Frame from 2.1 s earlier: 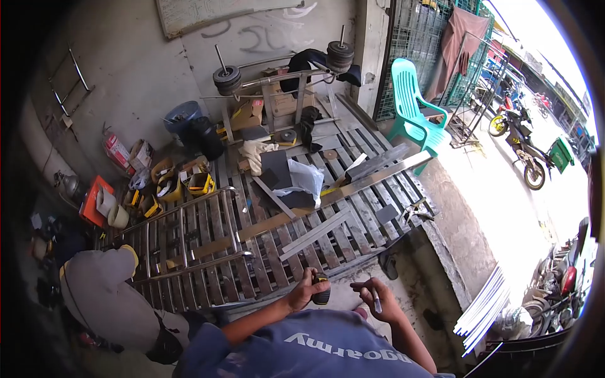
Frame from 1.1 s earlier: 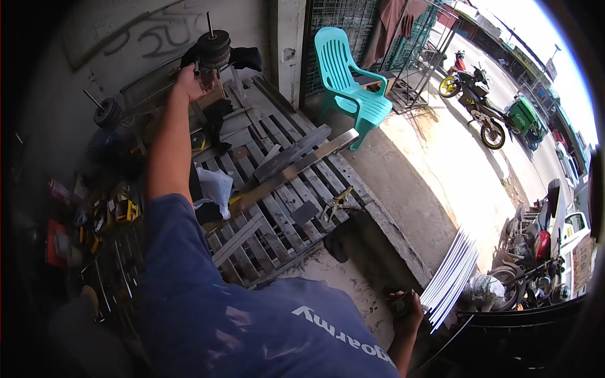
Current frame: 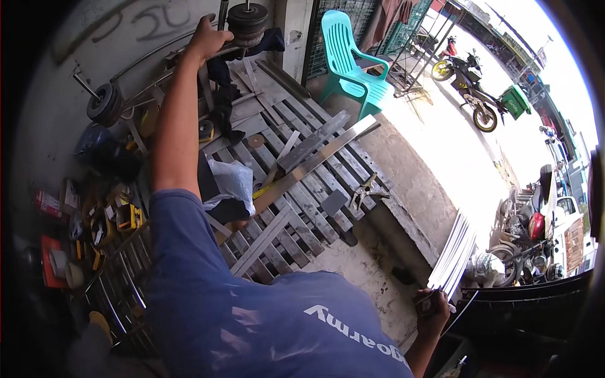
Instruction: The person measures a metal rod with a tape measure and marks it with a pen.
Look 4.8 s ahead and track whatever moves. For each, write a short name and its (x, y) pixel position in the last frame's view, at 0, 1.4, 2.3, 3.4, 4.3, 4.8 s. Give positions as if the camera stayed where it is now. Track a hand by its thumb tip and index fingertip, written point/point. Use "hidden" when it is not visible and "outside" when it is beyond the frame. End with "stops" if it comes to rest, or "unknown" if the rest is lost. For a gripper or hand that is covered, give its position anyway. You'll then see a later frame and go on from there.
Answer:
yellow and black tape measure: (427, 304) outside outside outside outside outside
short steel tube: (223, 15) (432, 357) (406, 359) (411, 375) outside outside
right hand: (443, 295)/(436, 292) outside outside outside outside outside

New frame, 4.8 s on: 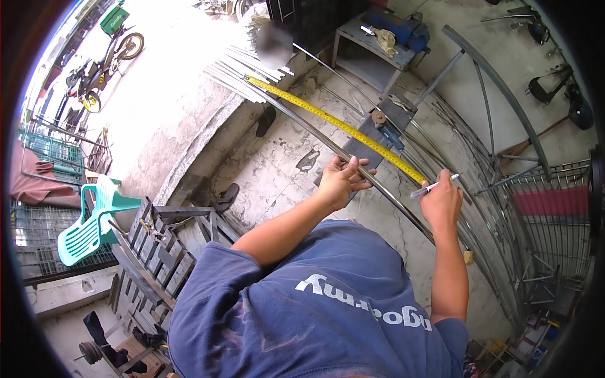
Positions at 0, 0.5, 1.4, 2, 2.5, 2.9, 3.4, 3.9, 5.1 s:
yellow and black tape measure: (432, 190) (434, 192) (438, 186) (445, 186) (453, 184) (453, 184) (452, 183) (449, 182) (343, 200)
white marker pen: (434, 186) (436, 189) (438, 184) (446, 182) (455, 182) (458, 183) (458, 181) (450, 180) (334, 183)
short steel tube: (336, 149) (338, 150) (302, 132) (288, 126) (290, 125) (292, 125) (289, 125) (279, 131) (161, 286)
left hand: (355, 157)/(348, 154) (354, 155)/(351, 154) (297, 122)/(302, 122) (268, 112)/(272, 112) (253, 106)/(258, 105) (251, 105)/(257, 104) (248, 107)/(253, 104) (239, 115)/(245, 113) (247, 311)/(258, 310)
right hand: (427, 183)/(439, 181) (428, 187)/(440, 185) (433, 182)/(442, 178) (440, 180)/(451, 175) (450, 181)/(459, 175) (453, 182)/(461, 178) (451, 180)/(461, 176) (444, 177)/(454, 174) (326, 197)/(332, 194)

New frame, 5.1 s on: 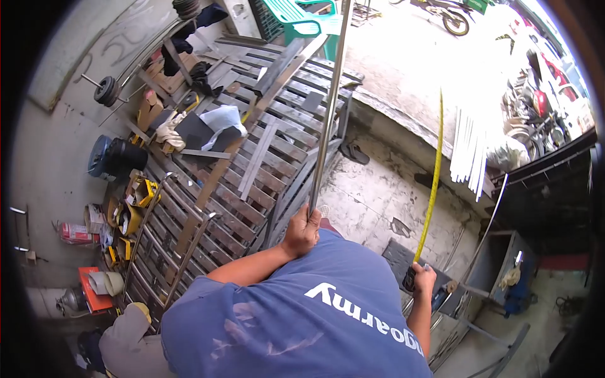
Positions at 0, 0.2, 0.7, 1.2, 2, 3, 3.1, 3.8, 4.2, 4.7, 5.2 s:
yellow and black tape measure: (412, 278) (407, 262) (394, 224) (403, 236) (383, 315) (366, 371) (371, 363) (445, 315) (450, 299) stops
white marker pen: (426, 267) (423, 252) (411, 209) hidden hidden (380, 377) (385, 369) (450, 319) (455, 303) (418, 336) (417, 339)
short steel tube: (330, 109) (277, 65) (174, 22) hidden hidden hidden hidden hidden hidden hidden hidden
left hand: (319, 210)/(317, 221) (281, 139)/(286, 152) (186, 28)/(185, 38) (183, 18)/(177, 22) (349, 122)/(341, 113) (463, 290)/(469, 285) (471, 289)/(475, 285) (466, 268)/(470, 259) (465, 262)/(471, 255) (461, 267)/(470, 261) (460, 270)/(469, 263)
right hand: (414, 263)/(415, 267) (410, 246)/(411, 248) (400, 203)/(400, 208) (408, 217)/(406, 219) (412, 301)/(394, 313) (383, 372)/(378, 371) (387, 365)/(382, 364) (448, 313)/(451, 320) (453, 296)/(457, 304) (420, 330)/(418, 338) (419, 331)/(418, 338)

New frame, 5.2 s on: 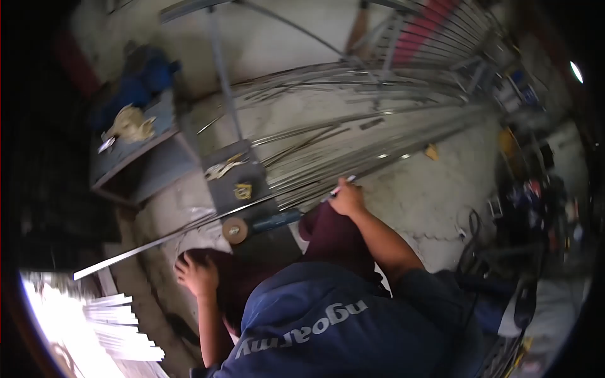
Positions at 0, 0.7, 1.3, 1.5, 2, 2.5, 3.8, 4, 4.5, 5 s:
white marker pen: (340, 187) (343, 183) (343, 183) (344, 183) (345, 183) (344, 184) (338, 186) (341, 186) (314, 190) (360, 164)
long steel tube: (307, 182) (307, 182) (307, 182) (307, 182) (307, 182) (307, 182) (295, 184) (284, 191) (293, 177) (333, 172)
left hand: (206, 259)/(184, 255) (190, 243)/(180, 244) (190, 242)/(178, 246) (190, 242)/(177, 245) (190, 243)/(178, 245) (190, 242)/(178, 246) (180, 233)/(171, 230) (177, 233)/(168, 228) (198, 219)/(184, 219) (198, 241)/(182, 236)
right hand: (330, 197)/(338, 186) (332, 200)/(341, 185) (334, 201)/(341, 185) (334, 201)/(342, 185) (334, 201)/(342, 185) (335, 201)/(342, 186) (332, 194)/(341, 182) (331, 195)/(340, 182) (303, 195)/(313, 187) (354, 171)/(360, 155)

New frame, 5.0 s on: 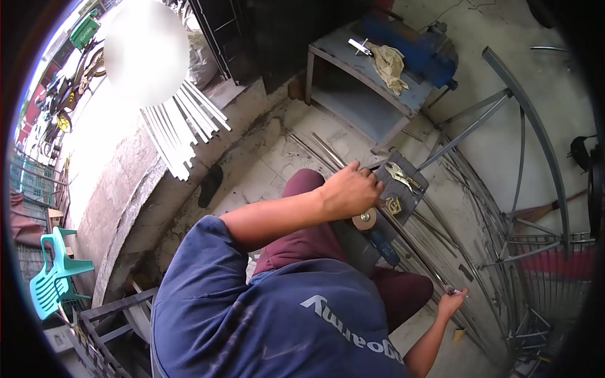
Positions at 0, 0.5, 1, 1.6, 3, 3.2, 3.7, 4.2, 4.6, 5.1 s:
white marker pen: (455, 291) (450, 302) (427, 285) (423, 279) (412, 284) (412, 285) (405, 281) (405, 277) (423, 297) (384, 273)
long steel tube: (430, 269) (434, 291) (417, 287) (417, 285) (403, 288) (403, 288) (399, 281) (398, 277) (413, 291) (403, 294)
left hand: (379, 207)/(373, 188) (403, 255)/(398, 238) (396, 255)/(377, 245) (387, 256)/(379, 240) (377, 271)/(362, 258) (375, 271)/(357, 261) (377, 267)/(362, 255) (381, 264)/(366, 253) (301, 192)/(303, 187) (303, 200)/(295, 196)
right hand: (447, 290)/(461, 288) (442, 295)/(454, 298) (422, 277)/(430, 280) (419, 280)/(427, 276) (403, 285)/(415, 279) (403, 286)/(414, 280) (396, 276)/(409, 276) (395, 274)/(406, 276) (406, 296)/(424, 293) (373, 272)/(385, 273)

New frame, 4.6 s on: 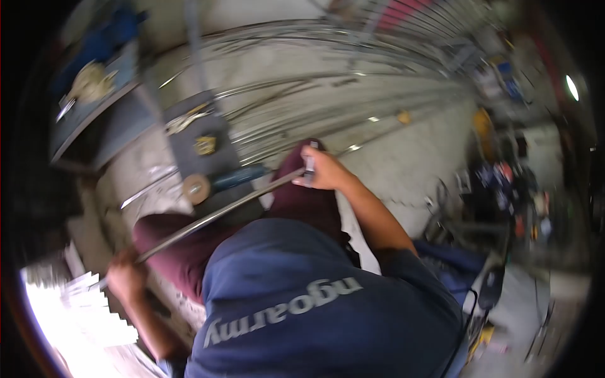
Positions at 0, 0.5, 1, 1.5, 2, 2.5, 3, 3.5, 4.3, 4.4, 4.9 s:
yellow and black tape measure: (205, 145) (205, 145) (205, 145) (205, 145) (203, 139) (161, 184) (196, 191) (232, 179) (231, 190) (225, 194) (220, 197)
white marker pen: (310, 164) (248, 206) (295, 169) (235, 141) (198, 142) (168, 182) (227, 164) (248, 151) (253, 168) (247, 177) (237, 188)
long steel tube: (293, 177) (290, 189) (252, 182) (230, 192) (225, 195) (159, 262) stops
left hand: (140, 257)/(136, 253) (146, 259)/(140, 267) (103, 253)/(100, 265) (154, 244)/(138, 239) (151, 250)/(129, 238) (162, 199)/(144, 184) (49, 272)/(48, 268) (76, 266)/(87, 254) (41, 295)/(47, 291) (41, 290)/(48, 292) unknown
right hand: (297, 184)/(307, 162) (240, 219)/(250, 203) (283, 176)/(288, 163) (231, 153)/(233, 136) (202, 153)/(197, 138) (153, 211)/(157, 164) (220, 178)/(216, 153) (242, 166)/(240, 150) (241, 174)/(244, 163) (232, 180)/(234, 170) (222, 185)/(224, 177)

